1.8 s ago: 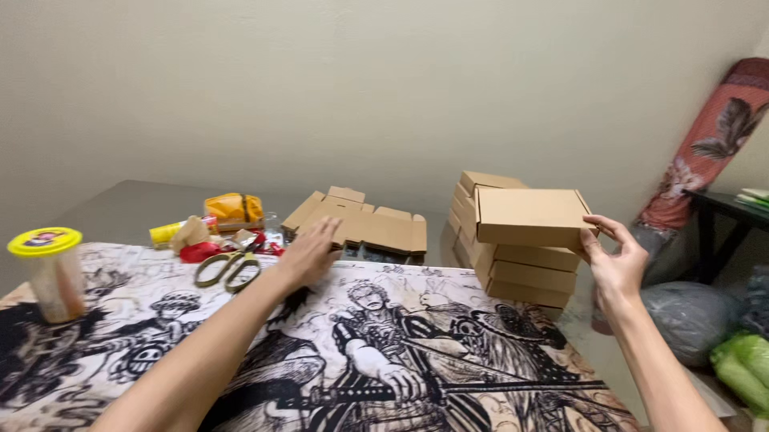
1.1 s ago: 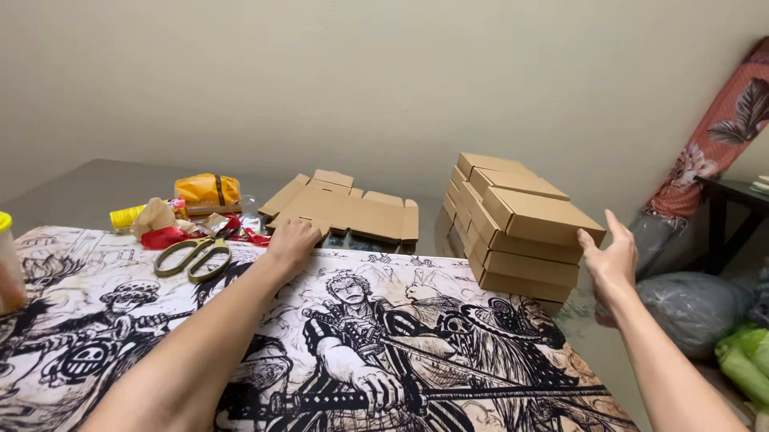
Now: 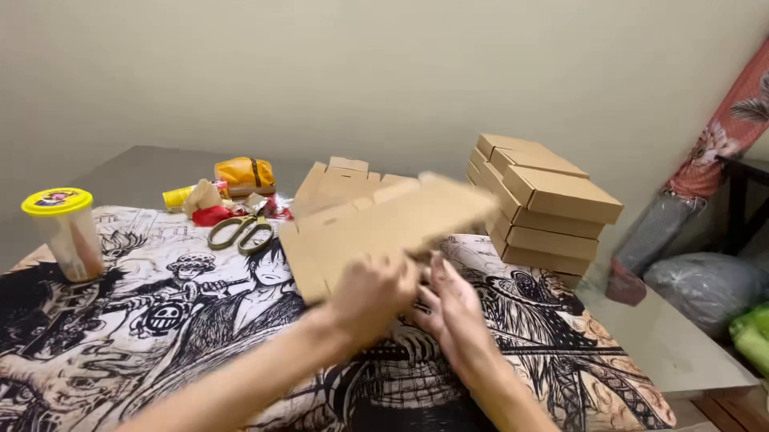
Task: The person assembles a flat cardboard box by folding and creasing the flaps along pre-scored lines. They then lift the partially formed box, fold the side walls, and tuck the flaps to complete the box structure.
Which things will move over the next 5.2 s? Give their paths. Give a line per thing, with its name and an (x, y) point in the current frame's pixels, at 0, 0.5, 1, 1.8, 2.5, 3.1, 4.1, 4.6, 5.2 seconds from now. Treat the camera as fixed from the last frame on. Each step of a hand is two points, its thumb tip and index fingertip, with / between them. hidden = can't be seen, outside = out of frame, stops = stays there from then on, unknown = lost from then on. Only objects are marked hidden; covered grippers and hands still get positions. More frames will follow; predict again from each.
flat cardboard box blank: (382, 233) (403, 287) (415, 292) (404, 287) (397, 271) (394, 288) stops
left hand: (400, 277)/(406, 273) (456, 386)/(458, 354) (314, 341)/(325, 318) (348, 338)/(343, 283) (342, 330)/(345, 311) (346, 360)/(351, 345) (347, 359)/(353, 347) (346, 361)/(352, 344) (346, 362)/(355, 340)
right hand: (438, 256)/(415, 251) (463, 329)/(472, 288) (486, 323)/(480, 291) (482, 294)/(465, 276) (461, 323)/(467, 286) (451, 347)/(459, 311) (451, 356)/(454, 336) (455, 347)/(461, 317) (443, 351)/(455, 327)

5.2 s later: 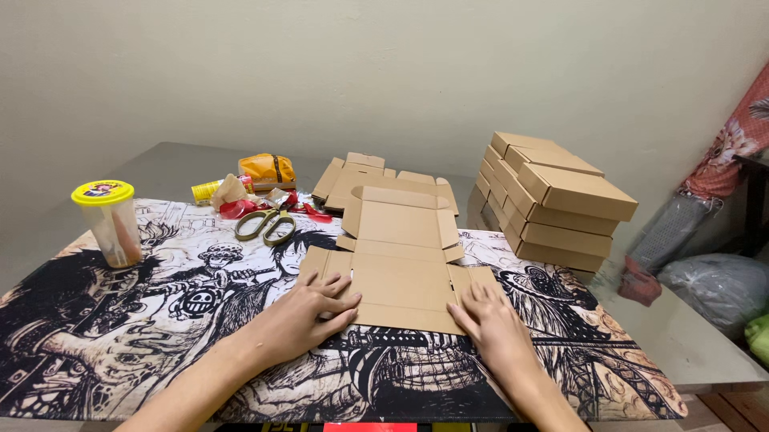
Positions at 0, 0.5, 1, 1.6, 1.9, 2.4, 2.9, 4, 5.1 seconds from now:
flat cardboard box blank: (400, 254) (401, 257) (403, 256) (401, 256) (400, 257) (404, 268) (379, 281) (380, 277) (371, 276)
left hand: (354, 318)/(362, 299) (355, 318)/(363, 299) (356, 317)/(364, 299) (355, 315)/(371, 292) (361, 324)/(373, 300) (394, 368)/(390, 362) (348, 314)/(355, 283) stops
right hand: (449, 312)/(461, 290) (448, 320)/(448, 304) (457, 307)/(463, 280) (450, 311)/(468, 276) (452, 311)/(463, 281) (457, 314)/(491, 329) (458, 310)/(468, 277) (439, 308)/(460, 277) (441, 329)/(440, 290)

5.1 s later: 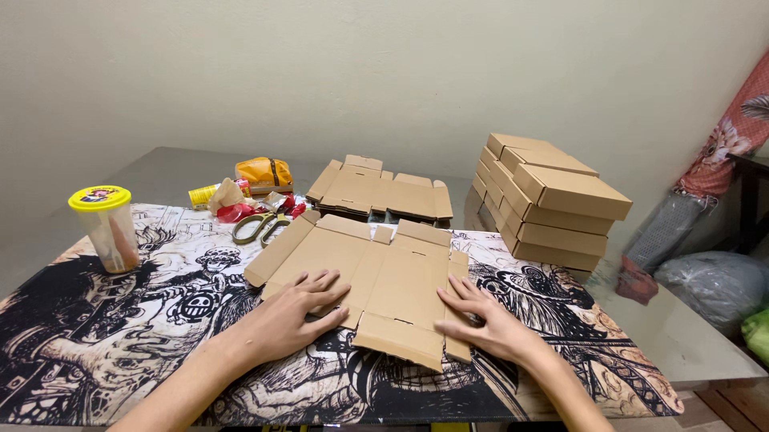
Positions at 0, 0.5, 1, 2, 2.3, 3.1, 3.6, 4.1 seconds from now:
left hand: (347, 315)/(351, 283) (350, 319)/(355, 292) (363, 328)/(374, 292) (381, 349)/(396, 308) (385, 358)/(397, 308) (384, 357)/(395, 310) (381, 346)/(389, 306) (362, 314)/(357, 283)
right hand: (437, 329)/(436, 290) (455, 319)/(449, 290) (438, 311)/(435, 282) (437, 338)/(420, 294) (438, 339)/(419, 297) (407, 329)/(410, 290) (391, 325)/(390, 291) (429, 332)/(411, 292)

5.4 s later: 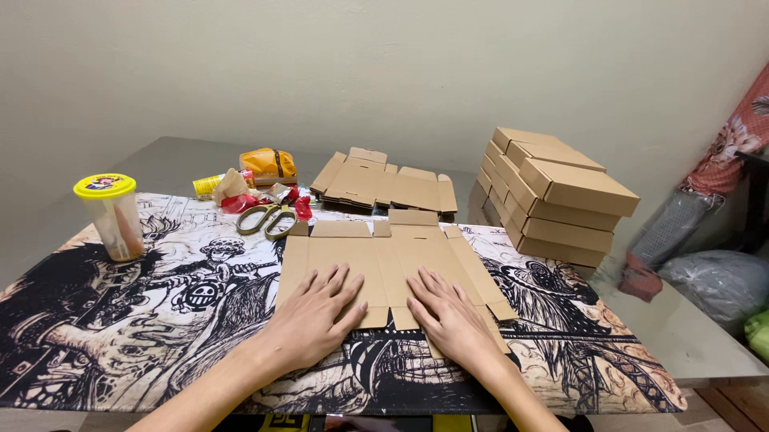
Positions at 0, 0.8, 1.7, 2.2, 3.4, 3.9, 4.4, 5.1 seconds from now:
left hand: (367, 307)/(364, 274) (367, 308)/(363, 273) (366, 308)/(364, 275) (371, 314)/(364, 272) (334, 313)/(340, 273) (334, 264)/(331, 252) (357, 244)/(338, 241) (380, 253)/(374, 240)
right hand: (409, 303)/(408, 277) (410, 303)/(407, 278) (410, 303)/(407, 278) (407, 305)/(406, 276) (384, 304)/(376, 276) (384, 308)/(373, 280) (370, 322)/(364, 292) (381, 247)/(386, 236)

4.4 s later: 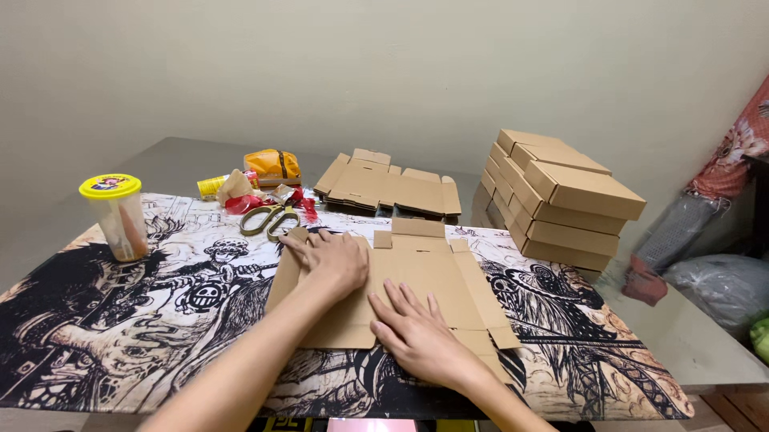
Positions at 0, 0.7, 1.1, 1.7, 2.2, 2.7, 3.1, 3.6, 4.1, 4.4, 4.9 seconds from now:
left hand: (361, 246)/(341, 243) (384, 256)/(377, 242) (392, 254)/(375, 242) (398, 253)/(394, 243) stops
right hand: (374, 325)/(367, 295) (385, 250)/(390, 238) (397, 249)/(394, 238) stops

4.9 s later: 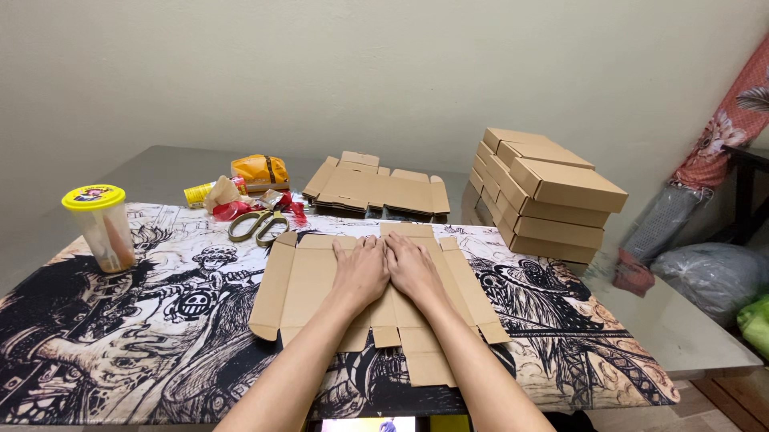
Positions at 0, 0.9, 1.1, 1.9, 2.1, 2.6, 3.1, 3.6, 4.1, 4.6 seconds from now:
left hand: (386, 252)/(383, 246) (376, 264)/(381, 251) (384, 271)/(378, 254) (400, 260)/(398, 244) stops
right hand: (387, 249)/(385, 238) (383, 255)/(381, 251) (386, 252)/(385, 242) (403, 252)/(401, 241) (411, 256)/(410, 245) (411, 249)/(417, 239) (421, 251)/(422, 241) (420, 251)/(422, 241) (418, 254)/(422, 245) (433, 263)/(440, 252)

